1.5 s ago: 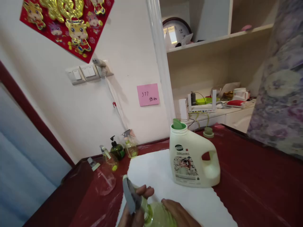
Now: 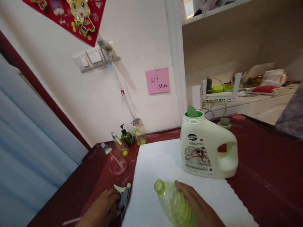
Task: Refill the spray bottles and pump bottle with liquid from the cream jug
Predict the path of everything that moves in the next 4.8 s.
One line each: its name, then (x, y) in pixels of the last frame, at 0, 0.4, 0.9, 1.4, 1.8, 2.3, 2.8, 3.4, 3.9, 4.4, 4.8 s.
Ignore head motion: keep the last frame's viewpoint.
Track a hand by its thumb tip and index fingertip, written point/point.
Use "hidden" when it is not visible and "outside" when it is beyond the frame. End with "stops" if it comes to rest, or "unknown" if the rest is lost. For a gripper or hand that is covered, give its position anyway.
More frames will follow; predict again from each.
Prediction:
yellow-green ribbed bottle: (175, 205) (174, 204) (162, 173) (163, 164) stops
left hand: (116, 211)/(123, 206) (126, 210)/(129, 183) (170, 177)/(158, 155) (167, 170)/(160, 153) (169, 171)/(162, 153) stops

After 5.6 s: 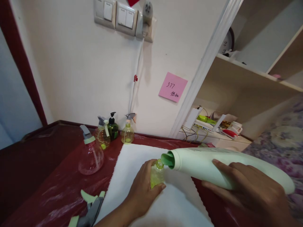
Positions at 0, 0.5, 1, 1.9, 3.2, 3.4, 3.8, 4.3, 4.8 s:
cream jug with green spout: (224, 168) (225, 167) (227, 168) (231, 168) (233, 168) stops
right hand: (210, 179)/(216, 164) (212, 177)/(219, 166) (214, 179)/(220, 166) (218, 179)/(224, 165) (227, 176)/(225, 165) (227, 173)/(224, 164) (226, 175)/(224, 165) (223, 174)/(224, 164) (222, 175)/(223, 165)

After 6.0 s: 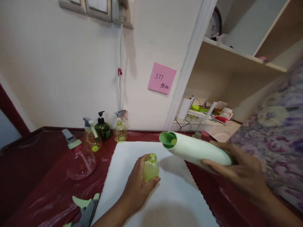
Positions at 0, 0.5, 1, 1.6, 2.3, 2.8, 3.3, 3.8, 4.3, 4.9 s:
grey and yellow-green spray head: (87, 211) (87, 211) (87, 211) (87, 211) (87, 211) (78, 224) (91, 113) (143, 130) (148, 143) (151, 143)
cream jug with green spout: (201, 152) (179, 143) (175, 143) (182, 143) stops
left hand: (156, 176)/(150, 157) (155, 171)/(146, 154) (155, 170)/(146, 153) (157, 176)/(150, 153) (108, 191)/(107, 189) outside (110, 134)/(106, 123) (152, 137)/(147, 131) (155, 151)/(151, 141) (160, 154)/(155, 146)
right hand: (205, 157)/(211, 146) (196, 135)/(196, 136) (191, 141)/(195, 135) (151, 170)/(149, 154) (150, 170)/(150, 155) (150, 170)/(150, 155) (150, 170)/(150, 154) stops

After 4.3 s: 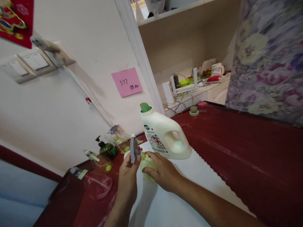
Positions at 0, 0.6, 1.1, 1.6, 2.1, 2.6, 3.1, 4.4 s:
yellow-green ribbed bottle: (149, 168) (149, 168) (150, 169) (150, 174) stops
grey and yellow-green spray head: (134, 148) (137, 147) (138, 148) (135, 157) stops
left hand: (140, 154)/(138, 145) (144, 154)/(142, 147) (143, 155)/(143, 150) (145, 158)/(144, 154) (148, 158)/(139, 154) (147, 161)/(144, 153) (143, 161)/(146, 158) (146, 160)/(147, 156)
right hand: (145, 169)/(144, 153) (145, 170)/(144, 154) (145, 170)/(145, 152) (139, 152)/(135, 154) (139, 155)/(140, 155) stops

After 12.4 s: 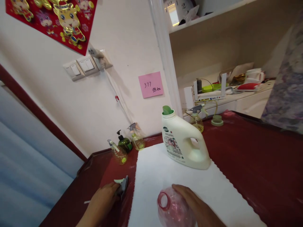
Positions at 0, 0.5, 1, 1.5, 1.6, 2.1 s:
clear pink bottle: (175, 209) (175, 207) (161, 185) (157, 174) stops
left hand: (115, 196)/(119, 193) (139, 199)/(138, 175) (167, 194)/(156, 167) (159, 181)/(151, 162) (159, 182)/(152, 161) (158, 184)/(152, 162)
right hand: (179, 224)/(171, 187) outside/(173, 185) (181, 213)/(178, 178) unknown

